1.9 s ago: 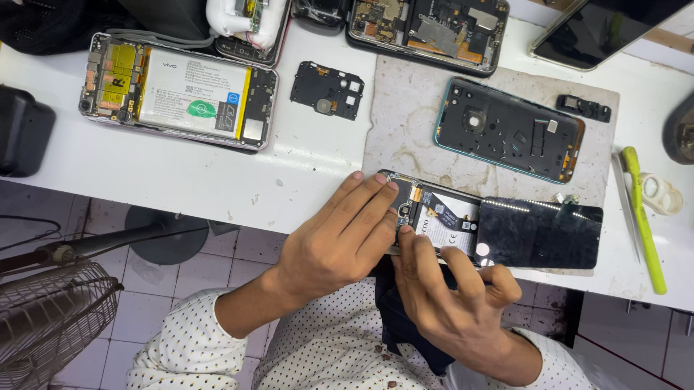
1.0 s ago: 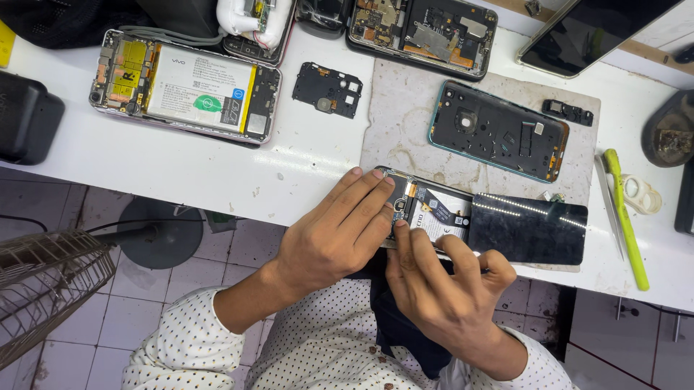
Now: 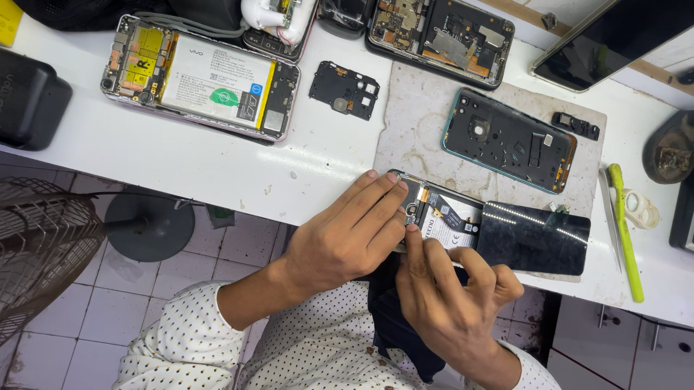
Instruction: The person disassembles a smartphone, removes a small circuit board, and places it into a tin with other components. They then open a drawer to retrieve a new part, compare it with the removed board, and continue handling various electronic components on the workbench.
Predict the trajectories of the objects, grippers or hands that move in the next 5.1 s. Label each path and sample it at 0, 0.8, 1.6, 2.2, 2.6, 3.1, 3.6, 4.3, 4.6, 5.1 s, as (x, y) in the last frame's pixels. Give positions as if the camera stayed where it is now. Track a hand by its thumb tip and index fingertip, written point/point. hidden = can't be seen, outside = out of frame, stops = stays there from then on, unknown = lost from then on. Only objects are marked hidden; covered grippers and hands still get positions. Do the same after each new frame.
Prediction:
black phone display panel: (534, 238) (543, 250) (522, 241) (541, 245) stops
small green circuit board: (561, 209) (561, 209) (561, 209) (561, 209) (568, 206) (577, 201) (546, 228) (525, 287) (526, 283) (518, 282)
left hand: (397, 219)/(395, 208) (389, 234)/(401, 220) (401, 287)/(390, 222) (419, 284)/(426, 172) (413, 286)/(421, 178) (409, 288)/(416, 180) (489, 271)/(497, 223) (552, 298)/(571, 271) (548, 296)/(566, 272) (542, 291)/(555, 267)
right hand: (406, 259)/(413, 233) (547, 286)/(589, 246) (528, 235)/(559, 201) (653, 227)/(669, 211) (592, 214)/(594, 206) (620, 199)/(626, 186) (593, 242)/(600, 227) (541, 302)/(562, 306) (540, 297)/(571, 304) (535, 297)/(564, 301)

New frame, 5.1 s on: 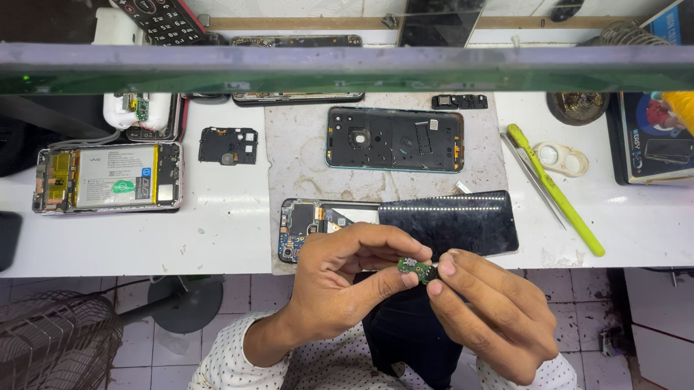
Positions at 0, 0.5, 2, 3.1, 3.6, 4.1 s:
black phone display panel: (449, 224) (449, 224) (449, 224) (431, 233) (415, 253) (431, 247)
open Tecno phone chassis with white battery: (347, 220) (347, 220) (353, 226) (349, 233) (325, 237) (343, 239)
small green circuit board: (418, 269) (419, 269) (491, 168) stops
left hand: (410, 274)/(415, 248) (408, 274)/(414, 249) (304, 257)/(302, 235) (310, 223)/(316, 203) (340, 219)/(338, 207) (333, 250)/(328, 232)
right hand: (428, 280)/(432, 279) (430, 276)/(451, 278) (353, 262)/(354, 247) (417, 279)/(414, 208) (432, 299)/(428, 226) (443, 292)/(444, 222)

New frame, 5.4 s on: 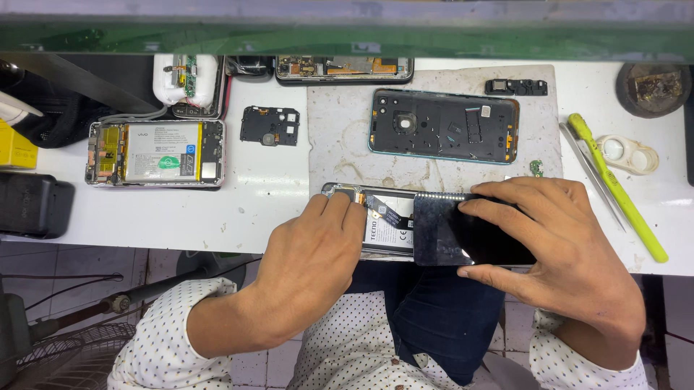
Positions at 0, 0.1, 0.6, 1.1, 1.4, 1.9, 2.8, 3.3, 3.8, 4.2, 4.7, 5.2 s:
black phone display panel: (483, 231) (483, 231) (487, 230) (487, 229) (493, 229) (484, 240) (417, 137) (353, 11) (361, 17) (354, 12) hidden hidden
open Tecno phone chassis with white battery: (388, 222) (388, 223) (389, 222) (389, 223) (392, 230) (392, 230) (392, 230) (392, 230) (394, 224) (403, 134) (339, 7) (324, 19)
left hand: (335, 252)/(344, 229) (334, 252)/(343, 227) (337, 208)/(349, 192) (334, 207)/(346, 186) (343, 189)/(353, 168) (448, 242)/(446, 208) (350, 157)/(346, 140) (302, 7)/outside (306, 18)/outside (275, 40)/outside (223, 106)/(196, 21) (100, 267)/(86, 264)
right hand: (467, 276)/(470, 208) (468, 277)/(471, 208) (472, 277)/(477, 208) (472, 276)/(476, 206) (476, 276)/(481, 205) (546, 275)/(454, 201) (512, 149)/(504, 109) (489, 178)/(493, 133) (407, 273)/(396, 202) (419, 187)/(435, 102) (357, 49)/outside (377, 159)/(369, 82)

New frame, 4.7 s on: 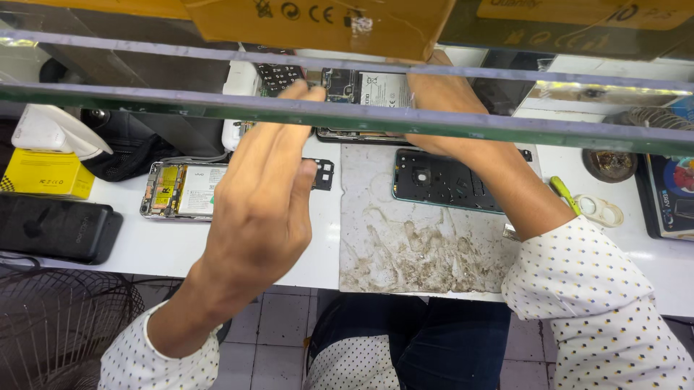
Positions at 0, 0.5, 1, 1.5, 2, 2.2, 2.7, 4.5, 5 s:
workbench drawer: hidden hidden (223, 280) (196, 325) (176, 319) (178, 311) (180, 306) hidden hidden
white printed tin lid: hidden hidden hidden (132, 310) (95, 310) (97, 307) outside hidden (544, 190)
left hand: (307, 162)/(309, 106) (154, 283)/(142, 279) (206, 287)/(191, 295) (207, 376)/(190, 381) (199, 372)/(177, 375) (195, 364)/(180, 370) (194, 352)/(181, 349) outside (416, 327)/(412, 214)
right hand: (389, 122)/(397, 71) (409, 212)/(412, 154) (405, 349)/(400, 323) outside/(259, 372) (109, 346)/(118, 297) (112, 336)/(122, 299) outside unknown

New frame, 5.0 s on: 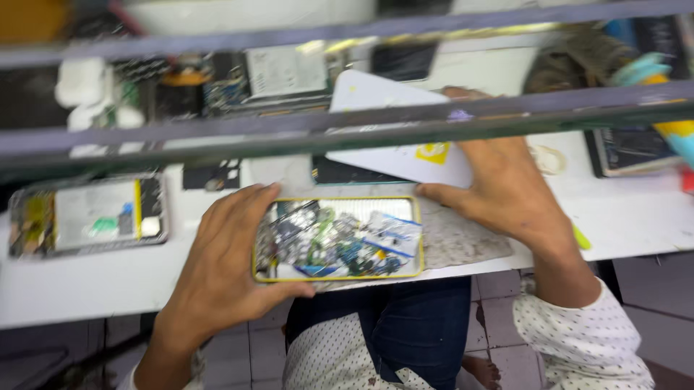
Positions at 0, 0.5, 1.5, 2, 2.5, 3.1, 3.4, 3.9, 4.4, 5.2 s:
small green circuit board: (441, 200) (441, 200) (441, 200) hidden hidden (456, 200) (490, 203) (417, 220) (409, 230) (405, 233)
small green circuit board: hidden hidden (373, 213) (373, 213) (373, 213) (373, 213) (378, 224) (371, 233) (366, 229) (360, 240)
white printed tin lid: (403, 130) (386, 154) stops
small clear zip bag with blue print: (393, 233) (383, 224) (422, 156) (426, 181) stops
left hand: (308, 298)/(268, 189) (307, 297)/(266, 200) (307, 299)/(275, 203) (308, 299)/(274, 205) (302, 298)/(282, 212) (377, 240)/(359, 219) (369, 233)/(363, 222) (358, 248)/(361, 227) (354, 244)/(356, 222) (350, 247)/(357, 223)
right hand: (419, 190)/(427, 117) (389, 245)/(393, 208) (432, 151)/(444, 140) (424, 199)/(433, 190) (428, 180)/(426, 170) (455, 209)/(468, 194) (494, 209)/(506, 191) (427, 222)/(430, 208) (424, 228)/(420, 217) (424, 233)/(423, 220)

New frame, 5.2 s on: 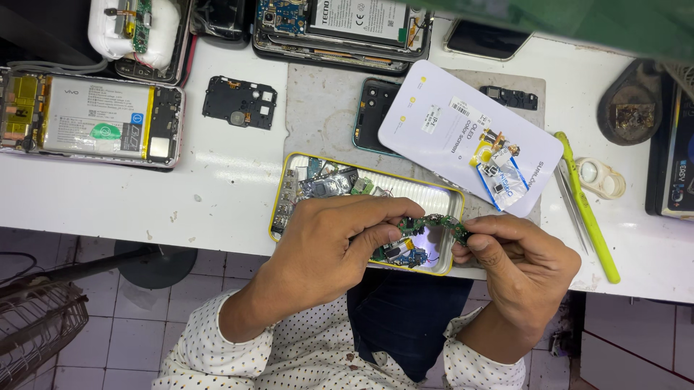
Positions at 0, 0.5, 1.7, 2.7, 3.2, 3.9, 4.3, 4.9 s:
small green circuit board: (449, 225) (454, 224) (454, 222) (446, 230) (466, 223) (470, 231) (446, 247) (443, 234)
small green circuit board: (412, 225) (415, 226) (417, 228) (415, 227) (418, 223) (429, 220) (431, 224) (429, 228)
left hand: (401, 231)/(415, 206) (402, 232)/(415, 208) (406, 231)/(405, 223) (404, 229)/(416, 215) (417, 238)/(428, 199) (408, 239)/(426, 196) (410, 244)/(427, 201) (410, 245)/(426, 204)
right hand: (476, 233)/(477, 217) (473, 231)/(475, 214) (477, 231)/(474, 219) (459, 245)/(464, 228) (469, 236)/(481, 220) (472, 241)/(497, 220) (459, 246)/(472, 221) (452, 239)/(465, 213)

